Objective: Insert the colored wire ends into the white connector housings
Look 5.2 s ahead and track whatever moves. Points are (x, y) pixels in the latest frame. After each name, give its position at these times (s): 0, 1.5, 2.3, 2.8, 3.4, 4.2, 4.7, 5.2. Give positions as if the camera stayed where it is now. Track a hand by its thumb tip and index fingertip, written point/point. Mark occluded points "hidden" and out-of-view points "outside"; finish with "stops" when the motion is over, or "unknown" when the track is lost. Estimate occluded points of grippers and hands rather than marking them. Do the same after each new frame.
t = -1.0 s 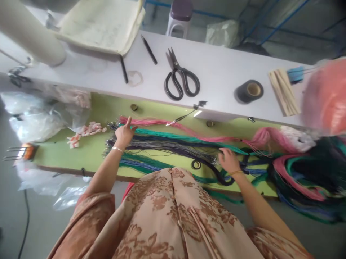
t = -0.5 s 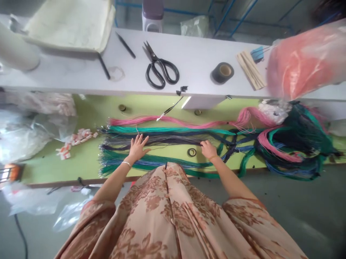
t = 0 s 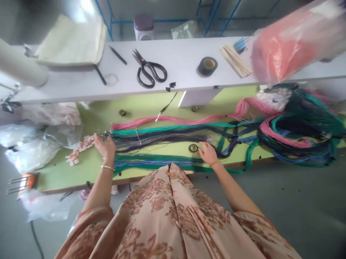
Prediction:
black tape roll: (194, 148) (194, 148) (194, 148) (194, 148) (175, 151) (179, 146) stops
dark green wire bundle: (195, 169) (194, 159) (177, 165) stops
right hand: (200, 150)/(199, 144) (245, 154)/(244, 157) (232, 186)/(230, 184) (193, 154)/(193, 151) (170, 150)/(169, 146) (133, 140)/(131, 140) (126, 145)/(125, 144) (80, 116)/(76, 112)

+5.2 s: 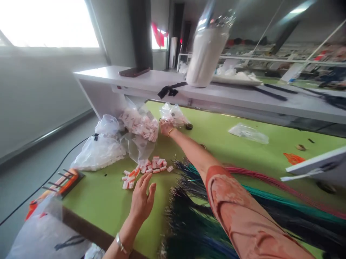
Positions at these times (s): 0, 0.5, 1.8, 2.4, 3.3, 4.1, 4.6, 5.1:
dark purple wire bundle: (281, 219) (281, 219) (281, 219) (281, 219) (287, 220) (285, 221) (285, 221) (248, 204)
thin dark blade: hidden hidden (161, 144) outside outside (223, 223) (204, 204) (224, 160)
left hand: (152, 183)/(153, 173) (156, 186)/(155, 179) (150, 186)/(152, 184) outside (215, 235)/(215, 234) (189, 197)/(192, 195) (188, 197)/(190, 198) (193, 200)/(192, 201)
right hand: (160, 128)/(158, 124) (161, 134)/(160, 132) (167, 147)/(166, 145) outside outside (211, 189)/(207, 187) (210, 206)/(205, 201) (226, 162)/(222, 162)

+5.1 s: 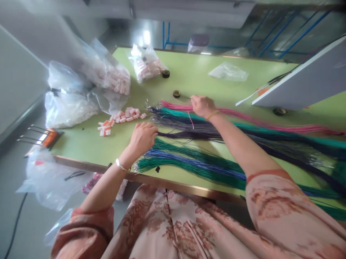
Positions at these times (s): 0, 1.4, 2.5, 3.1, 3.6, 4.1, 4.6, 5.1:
dark purple wire bundle: (214, 137) (242, 139) (244, 139) (238, 138) (240, 137) (242, 142) (253, 141) (245, 140)
thin dark blade: (186, 96) (199, 99) stops
left hand: (157, 134)/(159, 135) (172, 124)/(174, 119) (170, 122)/(174, 124) (125, 128)/(123, 126) (172, 143)/(174, 138) (171, 140)/(172, 141) (172, 140)/(174, 136) (168, 148)/(170, 147)
right hand: (192, 102)/(191, 103) (175, 122)/(174, 120) (181, 117)/(179, 116) (170, 135)/(166, 132) (179, 140)/(182, 135) (205, 144)/(204, 137) (215, 135)/(209, 135) (192, 128)/(189, 128)

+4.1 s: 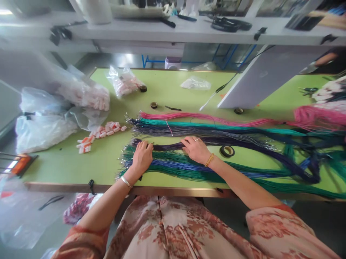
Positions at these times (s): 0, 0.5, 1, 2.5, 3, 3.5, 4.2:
dark purple wire bundle: (211, 141) (218, 138) (210, 134) stops
dark green wire bundle: (200, 177) (200, 177) (200, 177) (200, 177) (192, 168) (199, 173) (206, 159)
left hand: (151, 148)/(153, 149) (152, 148)/(154, 143) (147, 155)/(149, 154) unknown
right hand: (183, 147)/(181, 141) (190, 138)/(186, 138) (167, 134)/(165, 134) (207, 184)/(204, 184) (288, 182)/(283, 179) (278, 179)/(272, 178) (244, 169)/(241, 157)

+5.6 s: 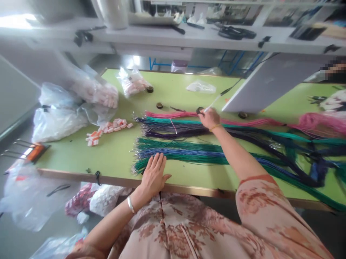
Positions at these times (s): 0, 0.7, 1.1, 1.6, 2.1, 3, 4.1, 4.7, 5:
dark green wire bundle: (208, 160) (198, 162) (195, 162) (186, 164) (190, 164) (185, 162) (202, 165) (201, 166) (204, 167)
blue wire bundle: (200, 153) (200, 153) (200, 153) (195, 152) (203, 154) (187, 154) stops
dark green wire bundle: (200, 147) (165, 140) (198, 142) (192, 142) stops
white and orange connector housing: hidden hidden hidden hidden hidden hidden hidden (101, 144) (94, 149)
left hand: (169, 174)/(167, 157) (164, 181)/(168, 165) (159, 172)/(164, 161) (147, 172)/(160, 164) (149, 152)/(156, 148) (151, 151)/(158, 149) (110, 142)/(107, 132) (105, 146)/(105, 145) (95, 148)/(95, 144)
right hand: (199, 114)/(200, 114) (164, 140)/(162, 133) (162, 135)/(161, 129) (159, 147)/(159, 141) (158, 148)/(157, 147) (150, 129)/(152, 132) (150, 162)/(147, 161) (149, 160)/(150, 163) (150, 158)/(149, 158)

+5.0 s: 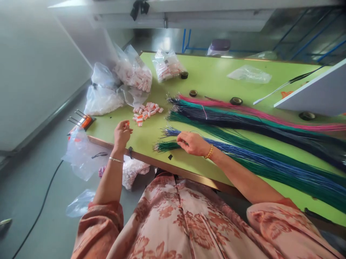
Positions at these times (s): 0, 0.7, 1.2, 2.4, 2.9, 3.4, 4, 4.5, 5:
dark green wire bundle: (241, 164) (232, 165) (228, 164) (232, 162) stops
white and orange connector housing: (128, 126) (147, 137) (142, 140) (165, 144) (169, 146) (169, 149) (172, 148) (172, 146) (177, 140)
left hand: (129, 125)/(129, 122) (147, 139)/(142, 137) (147, 142)/(144, 135) (165, 146)/(165, 139) (170, 148)/(169, 141) (173, 150)/(171, 146) (175, 150)/(173, 147) (175, 148)/(173, 144) (180, 140)/(180, 138)
right hand: (178, 143)/(177, 143) (169, 147)/(170, 147) (171, 145)/(173, 146) (174, 148)/(177, 150) (178, 152)/(179, 154) (175, 153)/(175, 157) (177, 152)/(178, 156) (186, 132)/(184, 134) (177, 129)/(178, 129)

